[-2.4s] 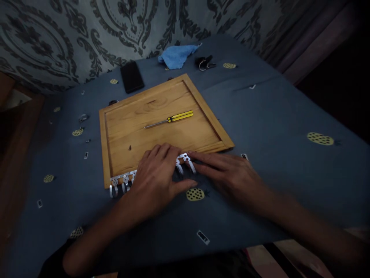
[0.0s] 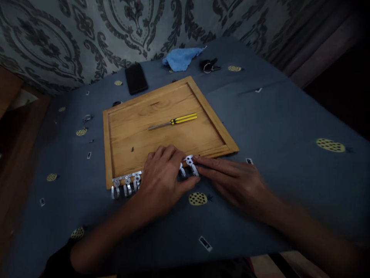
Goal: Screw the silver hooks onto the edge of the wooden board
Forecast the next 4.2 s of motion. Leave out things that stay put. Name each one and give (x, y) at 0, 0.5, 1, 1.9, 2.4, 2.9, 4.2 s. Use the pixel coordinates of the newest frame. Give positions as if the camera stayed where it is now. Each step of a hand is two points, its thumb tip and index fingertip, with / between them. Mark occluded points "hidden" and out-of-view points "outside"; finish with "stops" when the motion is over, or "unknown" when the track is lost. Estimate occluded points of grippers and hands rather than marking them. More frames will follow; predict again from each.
small dark screw: (132, 149) (132, 149) hidden hidden hidden hidden (190, 158)
left hand: (196, 175)/(187, 164) (196, 175)/(188, 162) (160, 155)/(163, 148) (126, 151)/(133, 149) (127, 150)/(134, 150) (130, 148)/(135, 150) (187, 158)/(190, 160)

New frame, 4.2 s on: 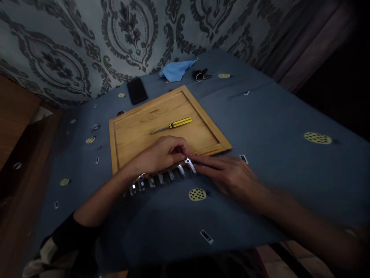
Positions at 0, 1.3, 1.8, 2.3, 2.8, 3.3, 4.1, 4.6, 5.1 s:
yellow and black screwdriver: (173, 125) (173, 125) (175, 125) (172, 121) (177, 131) (180, 137) stops
left hand: (184, 157)/(187, 158) (185, 152)/(183, 152) (168, 124)/(171, 122) (167, 126)/(170, 123) (185, 138)/(180, 135) (187, 143)/(179, 143) (188, 143)/(179, 143) (186, 144)/(178, 143) (186, 144)/(180, 141)

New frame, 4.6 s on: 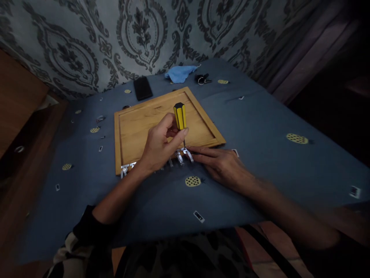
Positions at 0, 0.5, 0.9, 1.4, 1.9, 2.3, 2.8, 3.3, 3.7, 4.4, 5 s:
left hand: (188, 131)/(181, 131) (188, 132)/(183, 129) (186, 129)/(182, 120) (188, 132)/(183, 129) (193, 132)/(183, 127) (191, 133)/(184, 128) (191, 132)/(185, 126) (194, 130)/(184, 128) (192, 131)/(189, 121) (189, 127)/(188, 116) (189, 131)/(189, 119)

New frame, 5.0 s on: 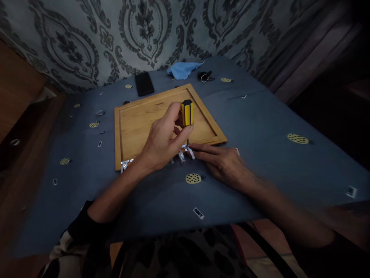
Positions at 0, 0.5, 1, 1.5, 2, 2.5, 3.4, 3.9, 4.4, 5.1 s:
yellow and black screwdriver: (187, 124) (188, 124) (186, 125) (179, 116) (173, 135) (177, 135) (177, 135) (178, 134) (196, 110) (199, 112)
left hand: (193, 127)/(194, 115) (191, 128)/(191, 116) (194, 126)/(190, 115) (185, 121)/(186, 96) (168, 136)/(172, 135) (197, 163)/(183, 148) (193, 160)/(182, 150) stops
right hand: (207, 156)/(188, 155) (207, 157)/(187, 155) (206, 156)/(188, 155) (205, 156)/(187, 154) (206, 156)/(187, 155) (204, 156)/(186, 153) (205, 157)/(188, 155) (185, 134)/(176, 127) (198, 97)/(207, 99) (190, 109)/(195, 113)

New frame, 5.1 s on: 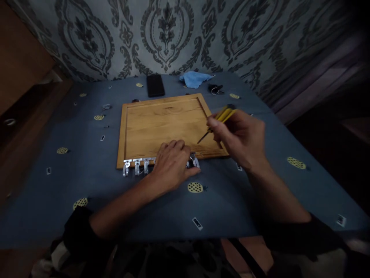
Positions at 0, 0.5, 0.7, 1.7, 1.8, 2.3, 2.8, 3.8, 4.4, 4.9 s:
yellow and black screwdriver: (217, 124) (220, 128) (217, 129) (208, 128) (207, 128) (211, 130) (210, 131) (222, 128) (214, 131) (207, 131)
right hand: (208, 118)/(209, 123) (216, 120)/(213, 129) (213, 122)/(211, 132) (203, 127)/(200, 122) (203, 128)/(200, 125) (206, 126)/(212, 131) (198, 133)/(211, 133) (210, 122)/(218, 123) (201, 128)/(209, 130) (200, 132)/(204, 130)

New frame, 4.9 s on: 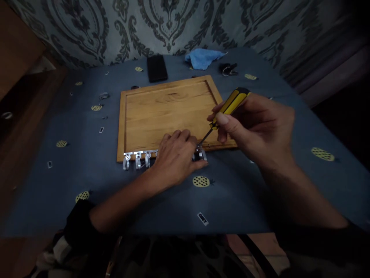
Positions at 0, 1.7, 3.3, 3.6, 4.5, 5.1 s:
yellow and black screwdriver: (221, 117) hidden hidden (242, 117) (226, 115) (237, 112)
left hand: (206, 161)/(195, 147) (211, 164)/(197, 143) (207, 163)/(201, 136) stops

